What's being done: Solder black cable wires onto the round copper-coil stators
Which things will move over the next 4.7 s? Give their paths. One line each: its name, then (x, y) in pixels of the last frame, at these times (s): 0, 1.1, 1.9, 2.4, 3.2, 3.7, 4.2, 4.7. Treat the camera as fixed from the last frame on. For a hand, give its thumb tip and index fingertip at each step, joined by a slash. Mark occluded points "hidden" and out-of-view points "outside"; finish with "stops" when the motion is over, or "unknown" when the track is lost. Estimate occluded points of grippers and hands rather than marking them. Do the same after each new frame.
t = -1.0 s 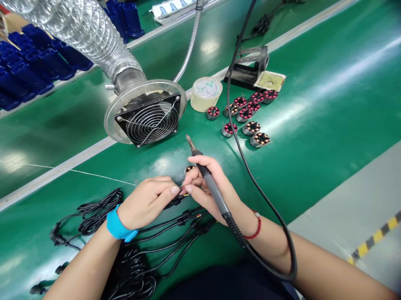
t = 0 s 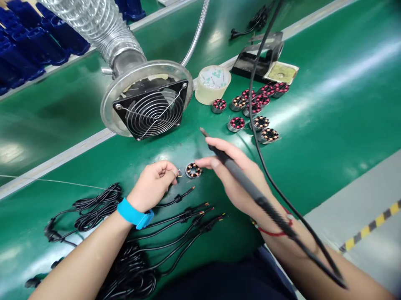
soldering iron: (241, 177) (261, 192) (204, 177) (202, 177) (209, 178) (208, 179) (269, 217) (267, 216)
bundled black power cable: (95, 208) (107, 201) (102, 205) (100, 208) (97, 213) (99, 211) (103, 206) (106, 205)
thin silver solder wire: (63, 182) (91, 181) (87, 182) (81, 187) (79, 165) (78, 179) (88, 177) (92, 178)
left hand: (178, 171)/(177, 178) (179, 169)/(178, 177) (177, 170)/(178, 176) (175, 171)/(175, 170) (177, 175)/(180, 181) stops
right hand: (210, 163)/(205, 143) (212, 184)/(214, 175) (190, 169)/(179, 154) (189, 169)/(178, 154) (187, 173)/(182, 154) (193, 171)/(184, 154) (219, 197)/(222, 191) (218, 197)/(221, 191)

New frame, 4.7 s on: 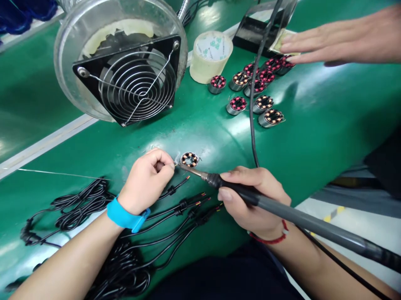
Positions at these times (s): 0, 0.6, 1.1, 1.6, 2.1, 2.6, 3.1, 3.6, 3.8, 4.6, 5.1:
soldering iron: (276, 208) (274, 198) (202, 170) (201, 169) (209, 169) (217, 167) (207, 172) (204, 173) (246, 180) (278, 209) (282, 202)
bundled black power cable: (81, 205) (81, 206) (78, 209) (75, 210) (74, 210) (74, 209) (76, 209) (77, 209) (78, 208) (88, 202) (87, 202)
thin silver solder wire: (60, 173) (60, 174) (54, 174) (50, 175) (49, 153) (50, 167) (51, 168) (54, 169) (54, 166) (82, 166) (84, 166)
right hand: (216, 188)/(220, 181) (215, 181)/(217, 167) (186, 164)/(170, 148) (188, 161)/(173, 145) (186, 163)/(176, 145) (187, 164)/(179, 146) (190, 166)/(175, 150) (188, 162)/(176, 148) (203, 159)/(191, 139) (222, 195)/(226, 183) (226, 186)/(227, 174)

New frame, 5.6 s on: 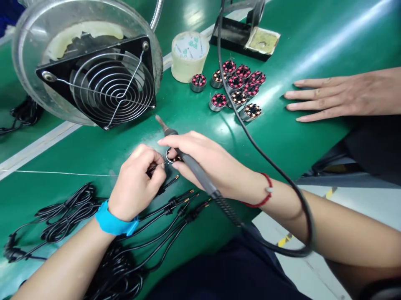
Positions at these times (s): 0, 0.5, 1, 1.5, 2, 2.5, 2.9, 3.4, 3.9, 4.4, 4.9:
soldering iron: (195, 170) (190, 169) (186, 168) (184, 169) (179, 168) (189, 162) (187, 168) (223, 140) (201, 165) (191, 172) (189, 170)
round stator with copper coils: (173, 155) (172, 156) (171, 158) (170, 160) (169, 158) (135, 153) (126, 140) stops
round stator with red coils: (218, 102) (218, 102) (218, 102) (218, 102) (218, 102) (218, 102) (218, 102) (218, 102) (179, 152) (166, 167) (171, 163)
bundled black power cable: (68, 212) (66, 213) (66, 213) (66, 214) (65, 216) (41, 231) (64, 218) stops
thin silver solder wire: (60, 173) (57, 166) (34, 202) (34, 198) (8, 190) outside outside outside outside outside outside
left hand: (157, 164)/(163, 170) (162, 163)/(166, 166) (159, 165)/(155, 173) (164, 160)/(160, 165) (164, 168)/(163, 178) (79, 138)/(97, 138) (155, 165)/(151, 165) (144, 156)/(146, 163) (151, 166)/(154, 166) (152, 166)/(153, 170) (155, 159)/(153, 167)
right hand: (175, 162)/(157, 151) (173, 161)/(160, 149) (175, 164)/(158, 145) (172, 165)/(156, 147) (167, 161)/(153, 150) (174, 155)/(160, 145) (167, 168)/(154, 149) (207, 131)/(194, 121) (184, 157)/(176, 151) (182, 168)/(161, 159) (173, 171)/(161, 155)

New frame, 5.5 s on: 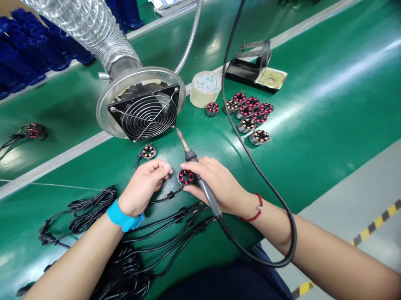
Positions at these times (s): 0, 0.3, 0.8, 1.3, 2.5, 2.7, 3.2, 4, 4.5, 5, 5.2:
soldering iron: (203, 183) (205, 180) (203, 179) (205, 178) (217, 181) (215, 183) (225, 184) (253, 194) (250, 190) (197, 174) (196, 173)
round stator with red coils: (186, 177) (189, 174) (187, 171) (189, 170) (186, 169) stops
bundled black power cable: (170, 196) (170, 196) (170, 196) (170, 195) (178, 191) (180, 189) (172, 177) (175, 172) stops
thin silver solder wire: (63, 185) (68, 181) (75, 165) (82, 177) (62, 183) (66, 174) (69, 189) (83, 185) (82, 185) (80, 184) (78, 184)
left hand: (171, 165)/(168, 175) (184, 178)/(179, 186) (167, 167)/(170, 170) (176, 180)/(174, 183) (176, 180)/(175, 191) (179, 182)/(176, 193) (175, 174)/(173, 180) (175, 169)/(174, 176) stops
right hand: (184, 185)/(180, 167) (186, 181)/(185, 163) (190, 178)/(181, 163) (194, 176)/(183, 160) (189, 183)/(189, 158) (189, 184)/(189, 160) (197, 174)/(192, 155) (211, 186)/(213, 177) (212, 183)/(213, 169) (186, 169)/(174, 154) (185, 167)/(173, 153)

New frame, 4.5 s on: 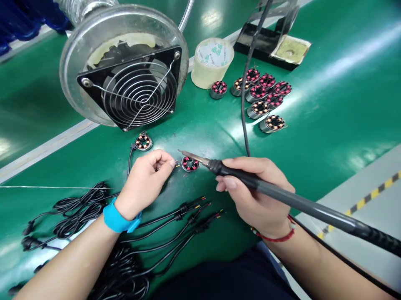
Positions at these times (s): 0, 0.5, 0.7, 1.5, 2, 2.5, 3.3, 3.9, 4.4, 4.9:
soldering iron: (271, 191) (200, 169) (199, 167) (205, 170) (203, 170) (277, 211) (270, 214) (216, 179) (200, 168) (199, 176)
bundled black power cable: (175, 165) (175, 166) (174, 165) (160, 174) (158, 169) (159, 171) (159, 169) (159, 169) (155, 170) (153, 170)
thin silver solder wire: (56, 187) (52, 186) (51, 186) (45, 177) (50, 191) (58, 185) (67, 185) (61, 185) (55, 183) (52, 184)
left hand: (175, 161)/(173, 169) (175, 161)/(173, 170) (173, 161)/(173, 169) (172, 170)/(177, 174) (170, 168)/(173, 173) (171, 170)/(173, 175) (170, 170)/(173, 175) (169, 169)/(173, 173) (173, 165)/(173, 170) (169, 165)/(172, 170)
right hand: (219, 180)/(223, 164) (187, 162)/(173, 145) (186, 159)/(172, 144) (183, 166)/(175, 146) (184, 162)/(173, 147) (218, 185)/(221, 175) (214, 196)/(220, 187) (191, 167)/(176, 151) (187, 160)/(174, 146) (182, 167)/(169, 154)

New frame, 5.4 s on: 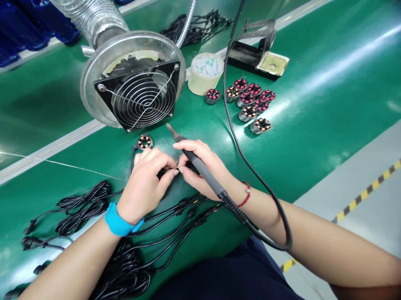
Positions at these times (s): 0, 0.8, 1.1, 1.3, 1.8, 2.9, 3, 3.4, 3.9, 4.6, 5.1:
soldering iron: (204, 171) (205, 169) (232, 174) (257, 192) (260, 201) (196, 169) (196, 167) (195, 169) (194, 170) (210, 157) (212, 160)
round stator with copper coils: (145, 142) (145, 142) (145, 142) (145, 142) (145, 142) (145, 142) (145, 142) (145, 142) (145, 142) (143, 144) (115, 151)
round stator with red coils: (189, 165) (183, 158) (185, 159) (185, 159) (185, 159) (182, 159) (181, 159) (184, 163) (182, 165) (158, 157) (128, 157)
bundled black power cable: (84, 208) (84, 208) (84, 208) (84, 208) (84, 208) (84, 208) (84, 208) (84, 208) (84, 208) (68, 217) (44, 242)
bundled black power cable: (162, 172) (159, 169) (159, 170) (159, 171) (159, 169) (159, 170) (164, 169) (170, 164) (175, 166) (61, 236) (24, 268)
thin silver solder wire: (66, 165) (69, 171) (70, 172) (73, 172) (80, 171) (71, 171) (69, 167) (62, 190) (66, 187) outside outside
left hand: (174, 168)/(174, 173) (171, 168)/(175, 173) (171, 168)/(175, 173) (171, 168)/(174, 174) (171, 168)/(175, 173) (171, 168)/(173, 170) (170, 169)/(171, 163) (170, 164)/(167, 170) (175, 163)/(173, 171) (154, 154)/(143, 143) (128, 161)/(120, 156)
right hand: (184, 164)/(173, 149) (185, 160)/(173, 149) (199, 160)/(188, 141) (214, 177)/(213, 163) (213, 188)/(218, 179) (185, 162)/(170, 152) (186, 161)/(171, 152) (186, 167)/(172, 149) (182, 166)/(170, 154) (195, 153)/(186, 138) (193, 154)/(188, 142)

